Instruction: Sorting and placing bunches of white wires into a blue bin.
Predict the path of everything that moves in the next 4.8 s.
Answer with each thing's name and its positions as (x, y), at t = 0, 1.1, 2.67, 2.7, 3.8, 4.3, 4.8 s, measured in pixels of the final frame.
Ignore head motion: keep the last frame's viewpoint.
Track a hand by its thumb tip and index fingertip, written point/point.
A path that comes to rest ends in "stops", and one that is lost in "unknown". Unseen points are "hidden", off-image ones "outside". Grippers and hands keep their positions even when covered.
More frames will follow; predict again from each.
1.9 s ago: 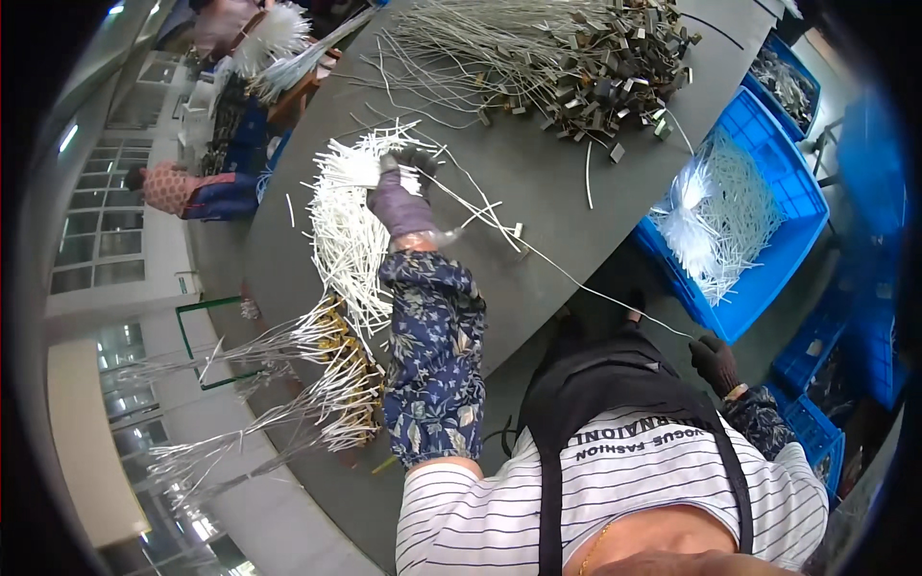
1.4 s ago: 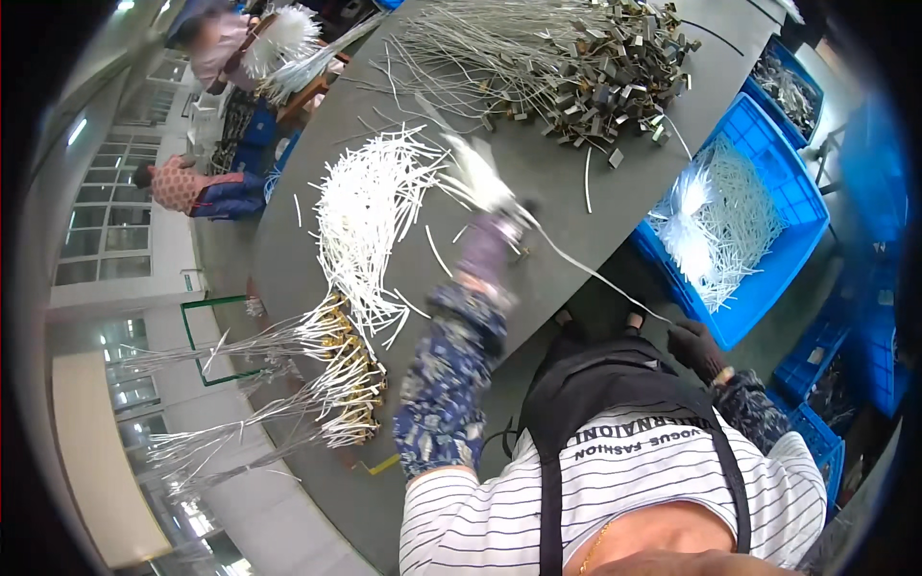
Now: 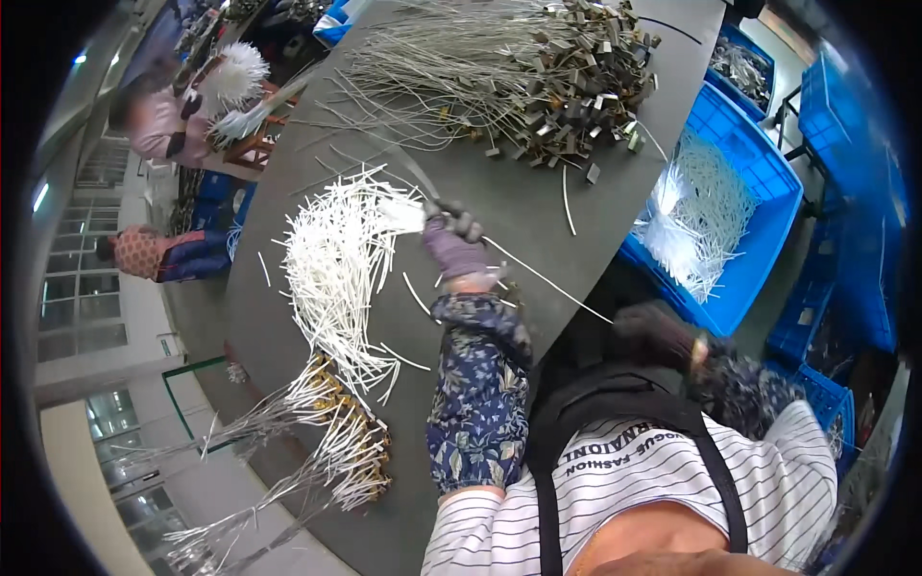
bunch of short white sleeves: (415, 217) (371, 248) (380, 184) (374, 187) (417, 277) (430, 286) (438, 236)
long wire with metal end piece: (490, 242) (507, 275) hidden hidden hidden hidden hidden
long wire with metal end piece: hidden hidden (556, 263) (550, 265) hidden hidden (436, 197)
left hand: (431, 205)/(441, 203) (382, 232)/(403, 230) (397, 174)/(412, 170) (390, 176)/(405, 173) (439, 263)/(448, 266) (450, 279)/(460, 282) (452, 225)/(463, 222)
right hand: (620, 347)/(614, 334) (661, 337)/(656, 329) (699, 368)/(701, 371) (699, 367)/(700, 370) (473, 226)/(476, 220) (485, 236)/(476, 226) (627, 345)/(623, 339)

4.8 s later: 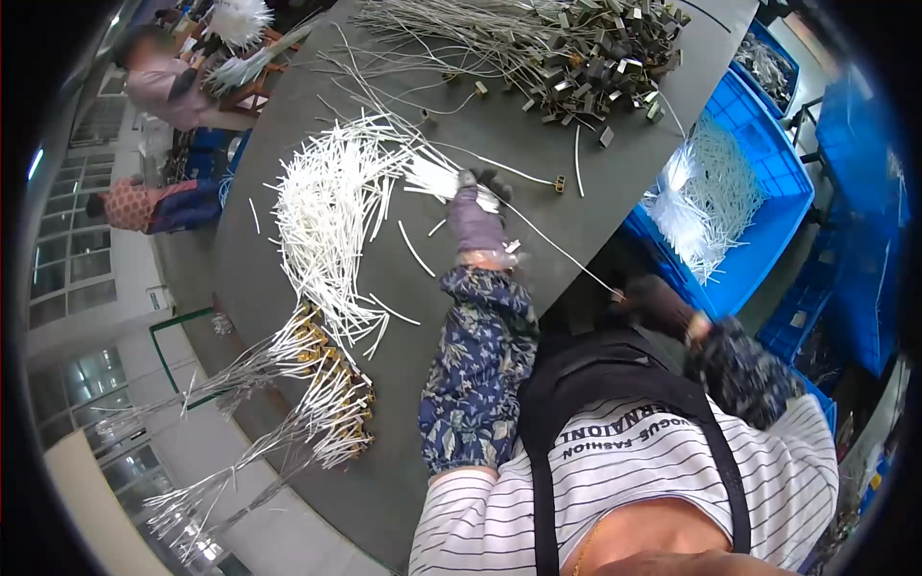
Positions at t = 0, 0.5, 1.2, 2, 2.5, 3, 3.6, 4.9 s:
bunch of short white sleeves: (444, 183) (342, 153) (304, 192) (472, 214) (406, 236) (432, 164) (349, 185) (403, 217)
long wire with metal end piece: (497, 199) (533, 232) (514, 245) (426, 141) hidden hidden hidden hidden
long wire with metal end piece: hidden hidden hidden hidden hidden (548, 222) (530, 243) (443, 221)
left hand: (460, 172)/(471, 171) (365, 136)/(376, 132) (325, 169)/(334, 164) (483, 233)/(480, 242) (428, 225)/(444, 223) (459, 167)/(474, 171) (367, 162)/(378, 158) (452, 228)/(441, 226)
right hand: (628, 319)/(624, 312) (693, 346)/(695, 347) (686, 338)/(690, 343) (539, 259)/(532, 219) (483, 154)/(490, 140) (686, 339)/(691, 354) (691, 335)/(694, 350) (599, 277)/(597, 262)

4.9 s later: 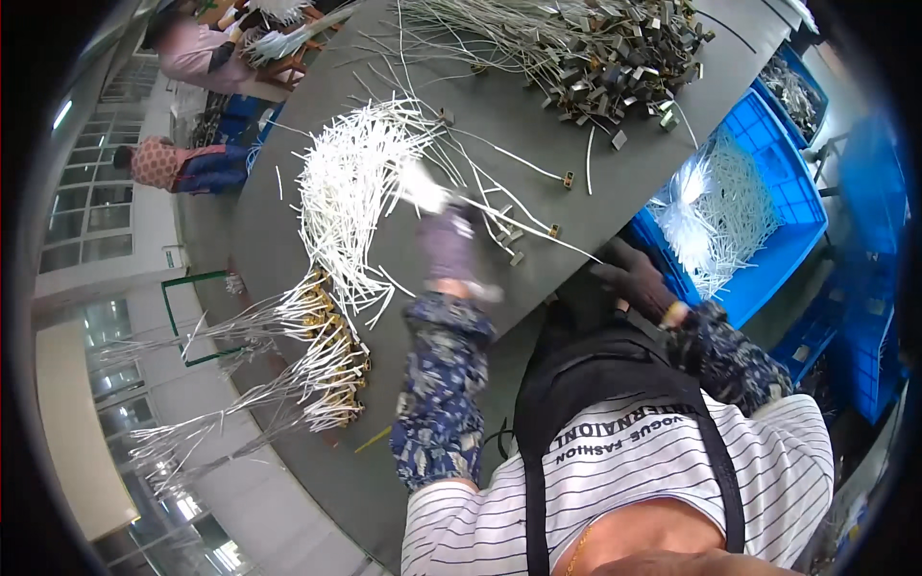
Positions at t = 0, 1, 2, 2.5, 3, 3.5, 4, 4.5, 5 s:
bunch of short white sleeves: (425, 192) (439, 184) (452, 144) (508, 192) (522, 170) (583, 161) (447, 92) (562, 166) (506, 176)
long wire with metal end piece: hidden (429, 85) (538, 211) (476, 142) hidden hidden hidden hidden hidden
long wire with metal end piece: hidden hidden hidden hidden (562, 75) (640, 210) (616, 216) (606, 201) (490, 108)
left hand: (469, 208)/(459, 205) (455, 174)/(474, 173) (509, 157)/(518, 167) (521, 198)/(522, 207) (544, 172)/(555, 179) (600, 155)/(613, 162) (472, 79)/(485, 78) (592, 189)/(592, 189) (523, 192)/(512, 202)
right hand: (600, 273)/(602, 260) (511, 171)/(515, 163) (679, 343)/(682, 349) (572, 243)/(581, 213) (616, 200)/(614, 197) (690, 372)/(694, 360) (692, 393)/(693, 378) (685, 367)/(683, 353) (575, 187)/(570, 140)

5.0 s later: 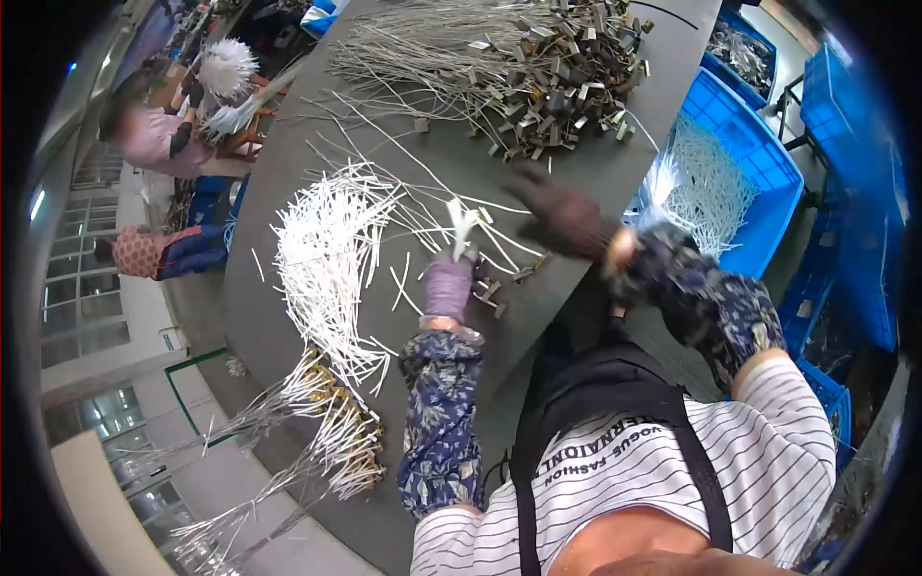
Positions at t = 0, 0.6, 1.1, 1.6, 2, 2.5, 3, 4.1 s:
bunch of short white sleeves: (461, 233) (501, 192) (384, 173) (443, 226) (443, 242) (472, 210) (365, 181) (467, 223)
long wire with metal end piece: hidden (557, 222) (566, 252) (527, 253) (424, 183) hidden hidden hidden
long wire with metal end piece: hidden hidden hidden hidden hidden (498, 198) (548, 253) hidden
left hand: (481, 245)/(473, 257) (518, 185)/(535, 188) (405, 154)/(419, 152) (481, 221)/(502, 224) (459, 254)/(456, 265) (495, 201)/(511, 201) (386, 162)/(402, 159) (474, 256)/(479, 253)
right hand: (529, 229)/(513, 183) (673, 338)/(676, 330) (701, 367)/(700, 359) (660, 339)/(657, 331) (498, 211)/(484, 171) (625, 319)/(623, 314) (690, 363)/(693, 366) (507, 173)/(506, 162)

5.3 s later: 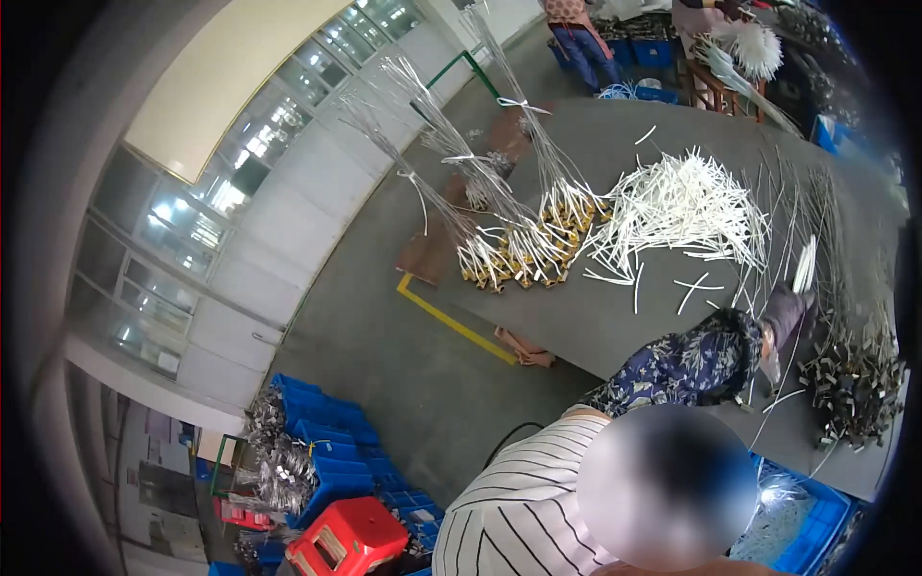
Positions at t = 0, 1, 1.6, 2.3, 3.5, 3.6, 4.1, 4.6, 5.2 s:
bunch of short white sleeves: (804, 271) (743, 231) (760, 369) (741, 318) (804, 269) (807, 295) (789, 261) (769, 328) (745, 304)
left hand: (812, 287)/(810, 301) (753, 235)/(756, 241) (761, 389)/(762, 390) (739, 335)/(730, 340) (817, 285)/(818, 297) (816, 321)/(814, 333) (802, 278)/(800, 287) (773, 359)/(767, 380) (754, 324)/(749, 335)
right hand: (720, 490)/(718, 487) (666, 549)/(656, 551) (669, 527)/(659, 532) (779, 391)/(797, 379) (628, 571)/(633, 570) (631, 568)/(638, 566) (628, 572)/(635, 570) (670, 533)/(673, 531) (780, 366)/(791, 356)

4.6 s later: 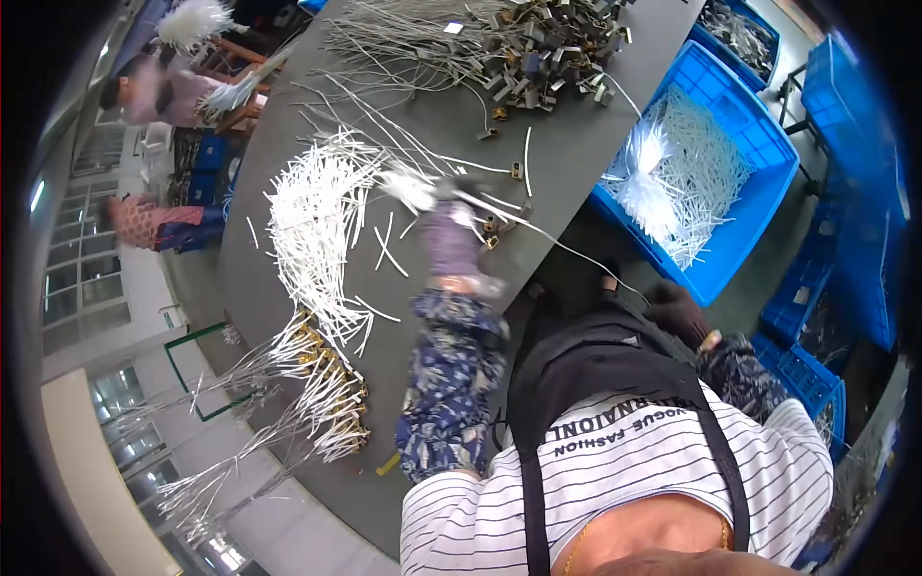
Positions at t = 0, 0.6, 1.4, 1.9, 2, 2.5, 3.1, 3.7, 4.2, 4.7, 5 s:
bunch of short white sleeves: (415, 190) (386, 216) (356, 164) (513, 207) (455, 201) (419, 222) (493, 180) (417, 169) (345, 167) (395, 199) (445, 211)
long wire with metal end piece: hidden hidden (519, 226) (517, 209) (505, 217) (388, 161) hidden hidden hidden hidden hidden
long wire with metal end piece: hidden hidden hidden hidden hidden hidden (468, 118) (551, 228) (529, 234) (500, 223) (410, 156)
left hand: (452, 188)/(480, 191) (408, 209)/(424, 211) (380, 150)/(393, 144) (512, 212)/(520, 218) (489, 202)/(506, 210) (434, 228)/(439, 234) (505, 172)/(524, 176) (452, 152)/(471, 151) (360, 150)/(376, 144) (445, 197)/(460, 202) (457, 225)/(457, 234)
right hand: (643, 310)/(643, 300) (475, 157)/(468, 139) (675, 345)/(680, 343) (648, 320)/(651, 319) (645, 312)/(648, 312) (503, 237)/(502, 215) (570, 204)/(578, 212) (686, 363)/(689, 368) (682, 351)/(685, 354) (638, 315)/(638, 317) (508, 269)/(505, 235)

